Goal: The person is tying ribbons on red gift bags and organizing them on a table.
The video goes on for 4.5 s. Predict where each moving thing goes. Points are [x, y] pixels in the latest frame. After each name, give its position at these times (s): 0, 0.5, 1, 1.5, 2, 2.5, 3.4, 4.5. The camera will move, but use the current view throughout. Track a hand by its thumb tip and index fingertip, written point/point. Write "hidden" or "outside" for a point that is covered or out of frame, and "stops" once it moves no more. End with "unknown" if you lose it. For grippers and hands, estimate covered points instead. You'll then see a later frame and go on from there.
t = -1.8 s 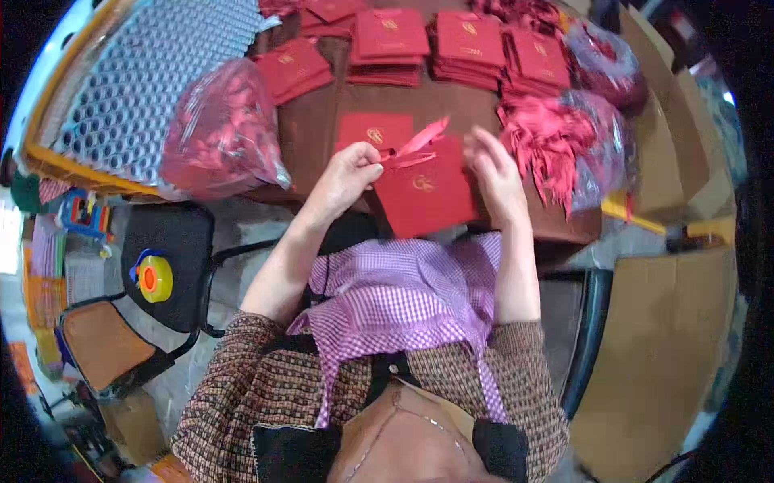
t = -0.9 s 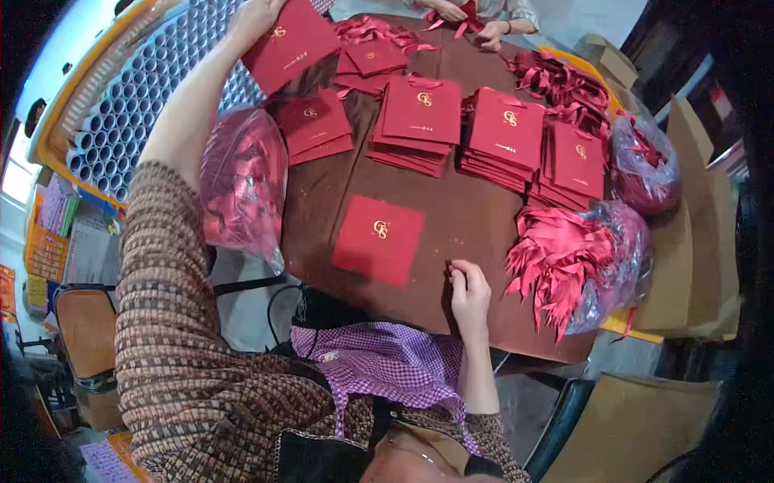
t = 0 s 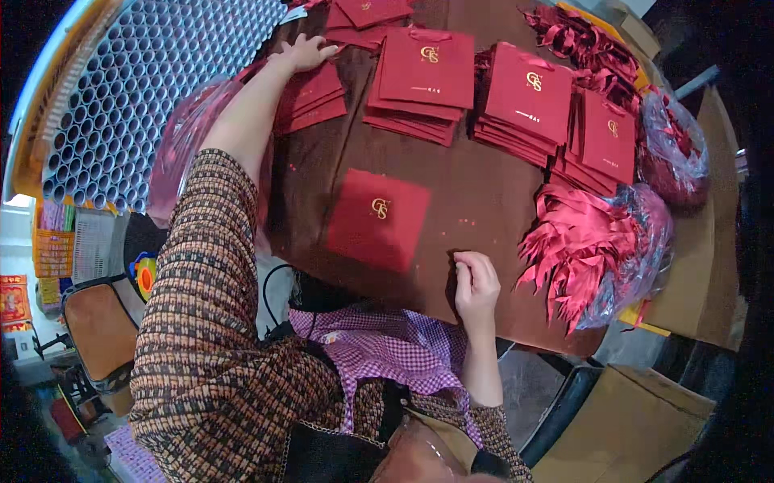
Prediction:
red gift bag with gold logo: [307, 85] [323, 94] [319, 94] [300, 90] stops
red gift bag with gold logo: [377, 220] [377, 220] [377, 220] [384, 229] [394, 252] [394, 241] [398, 264] [389, 272]
left hand: [333, 51]/[319, 38] [338, 66]/[319, 51] [322, 62]/[320, 43] [403, 123]/[401, 106] [400, 215]/[401, 184] [395, 214]/[393, 188] [396, 217]/[400, 204] [398, 226]/[403, 209]
right hand: [462, 264]/[461, 258] [465, 267]/[464, 260] [432, 273]/[438, 248] [410, 275]/[410, 255] [434, 293]/[432, 278] [533, 235]/[527, 221] [416, 236]/[420, 231] [407, 241]/[409, 242]

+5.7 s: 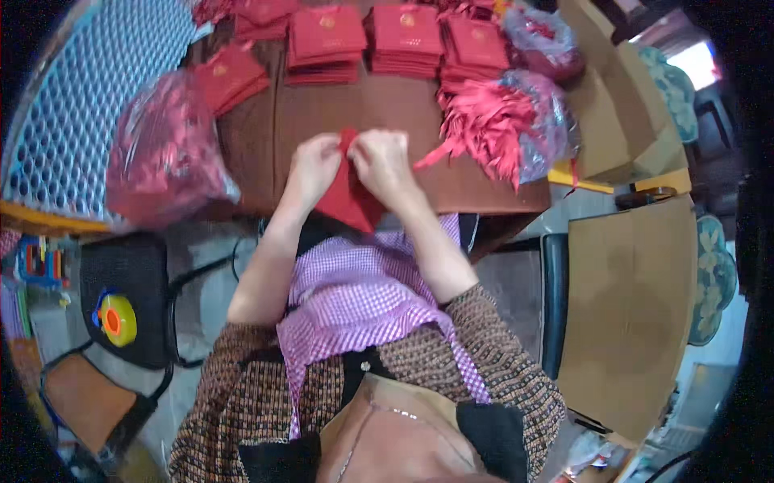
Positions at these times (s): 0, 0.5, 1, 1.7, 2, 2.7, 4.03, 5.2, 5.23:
red gift bag with gold logo: [348, 187] [359, 191] [359, 221] [369, 200] [367, 192] [357, 167] [357, 164] stops
red satin ribbon: [429, 159] [441, 157] [386, 199] [385, 197] [378, 167] [371, 159] [361, 148] stops
left hand: [338, 153]/[339, 139] [335, 156]/[337, 147] [348, 177]/[349, 174] [332, 165]/[332, 159] [333, 181]/[332, 179] [316, 170]/[310, 164] [324, 169]/[322, 160] [331, 168]/[329, 160] [330, 170]/[328, 162]
right hand: [356, 153]/[361, 152] [359, 154]/[357, 149] [371, 183]/[366, 172] [389, 152]/[384, 149] [384, 146]/[381, 139] [409, 171]/[408, 162] [344, 172]/[349, 170] stops

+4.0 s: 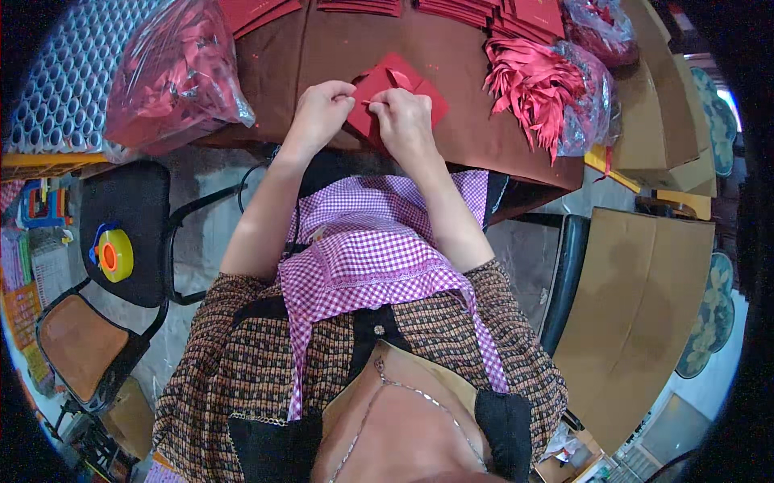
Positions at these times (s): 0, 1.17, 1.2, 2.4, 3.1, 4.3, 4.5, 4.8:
red gift bag with gold logo: [389, 99] [388, 96] [388, 93] [384, 95] [384, 90] [393, 136] stops
left hand: [351, 100]/[349, 90] [360, 99]/[359, 91] [359, 101]/[357, 92] [351, 104]/[352, 93] [352, 99]/[355, 92] [366, 120]/[373, 111] [373, 124]/[373, 120] [375, 115]/[373, 115]
right hand: [374, 105]/[379, 104] [379, 105]/[384, 105] [379, 107]/[385, 108] [372, 106]/[379, 106] [368, 107]/[377, 109] [395, 109]/[392, 106] [397, 114]/[395, 110] [398, 123]/[397, 103]

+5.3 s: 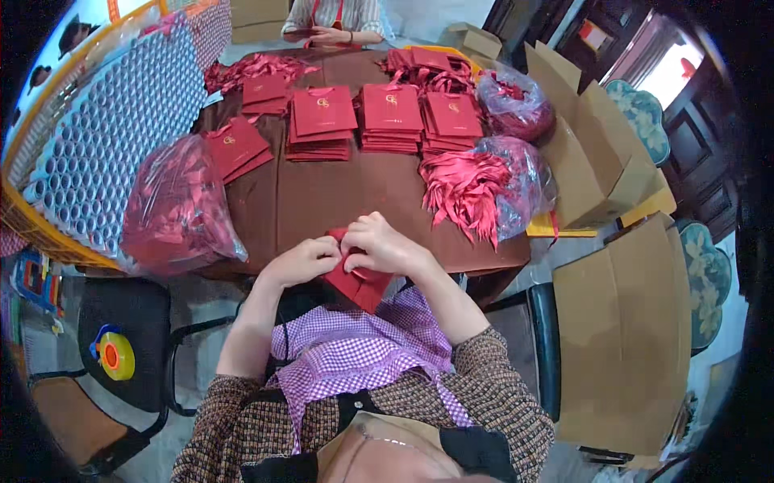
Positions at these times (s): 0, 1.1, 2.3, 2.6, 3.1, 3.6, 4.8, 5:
red gift bag with gold logo: [359, 273] [360, 250] [365, 271] [365, 258] [357, 262] [340, 247] [340, 252] [340, 255]
red satin ribbon: [351, 256] [335, 223] [354, 217] [359, 220] [380, 209] [340, 198] [334, 195] [333, 197]
left hand: [337, 265]/[336, 267] [288, 203]/[306, 203] [351, 242]/[352, 223] [350, 242]/[347, 233] [338, 238]/[338, 230] [323, 218]/[317, 212] [331, 227]/[333, 220] [329, 227]/[332, 217]
right hand: [350, 269]/[350, 255] [368, 233]/[366, 228] [381, 230]/[364, 224] [387, 230]/[376, 217] [379, 212]/[374, 212] [441, 225]/[437, 219] [355, 216]/[357, 216] [349, 221]/[354, 219]

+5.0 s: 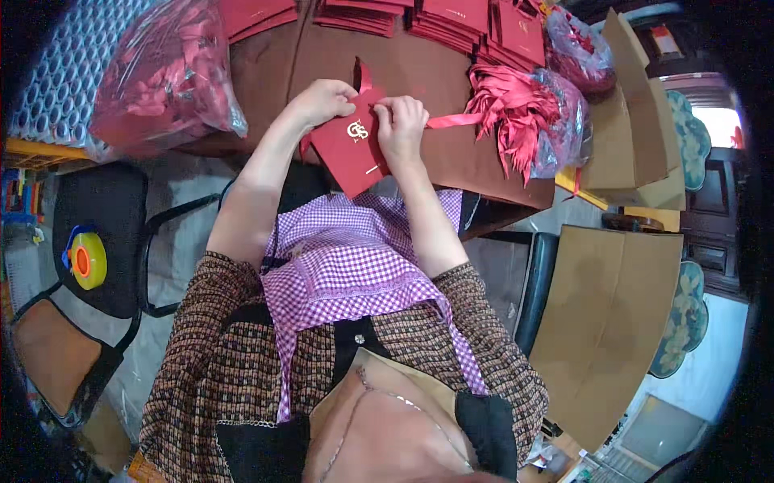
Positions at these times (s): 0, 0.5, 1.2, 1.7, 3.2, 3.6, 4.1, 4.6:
red gift bag with gold logo: [357, 144] [353, 146] [358, 152] [361, 148] [363, 169] [368, 182] [380, 161] [389, 161]
red satin ribbon: [363, 76] [362, 76] [361, 75] [357, 78] [368, 96] [370, 111] [391, 96] [399, 95]
red satin ribbon: [450, 121] [447, 120] [448, 121] [453, 124] [416, 148] [375, 135] [411, 140] [415, 139]
left hand: [351, 109]/[355, 99] [350, 112]/[358, 102] [354, 112]/[361, 97] [352, 111]/[356, 95] [364, 126]/[366, 123] [330, 94]/[333, 94] [335, 128]/[337, 106] [372, 128]/[374, 108]
right hand: [378, 107]/[383, 106] [369, 108]/[378, 107] [374, 106]/[382, 110] [377, 102]/[384, 93] [383, 121]/[378, 113] [389, 136]/[384, 130] [405, 120]/[402, 114] [411, 122]/[410, 120]

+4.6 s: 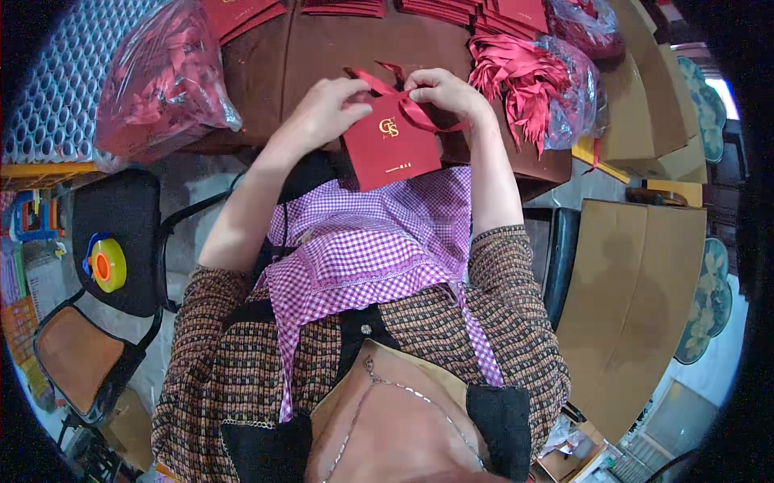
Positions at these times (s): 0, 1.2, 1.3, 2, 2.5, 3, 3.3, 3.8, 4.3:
red gift bag with gold logo: [391, 139] [386, 133] [386, 134] [379, 134] [377, 130] [378, 131] [377, 130] [382, 124] [382, 135]
red satin ribbon: [393, 71] [371, 67] [371, 68] [376, 66] [377, 64] [376, 64] [376, 64] [375, 68] hidden
red satin ribbon: [417, 115] [424, 99] [421, 96] [396, 95] [397, 93] [398, 93] [398, 92] [399, 95] [383, 109]
left hand: [367, 107]/[368, 87] [339, 115]/[342, 109] [339, 115]/[342, 109] [345, 112]/[346, 105] [344, 109]/[346, 103] [346, 109]/[349, 101] [349, 110]/[352, 102] [352, 115]/[355, 106] [356, 113]/[362, 102]
right hand: [411, 98]/[410, 96] [504, 113]/[492, 111] [509, 120]/[491, 105] [388, 124]/[382, 115] [378, 117]/[383, 111] [373, 119]/[377, 116] [371, 117]/[378, 116] [371, 125]/[377, 121] [402, 108]/[393, 93]

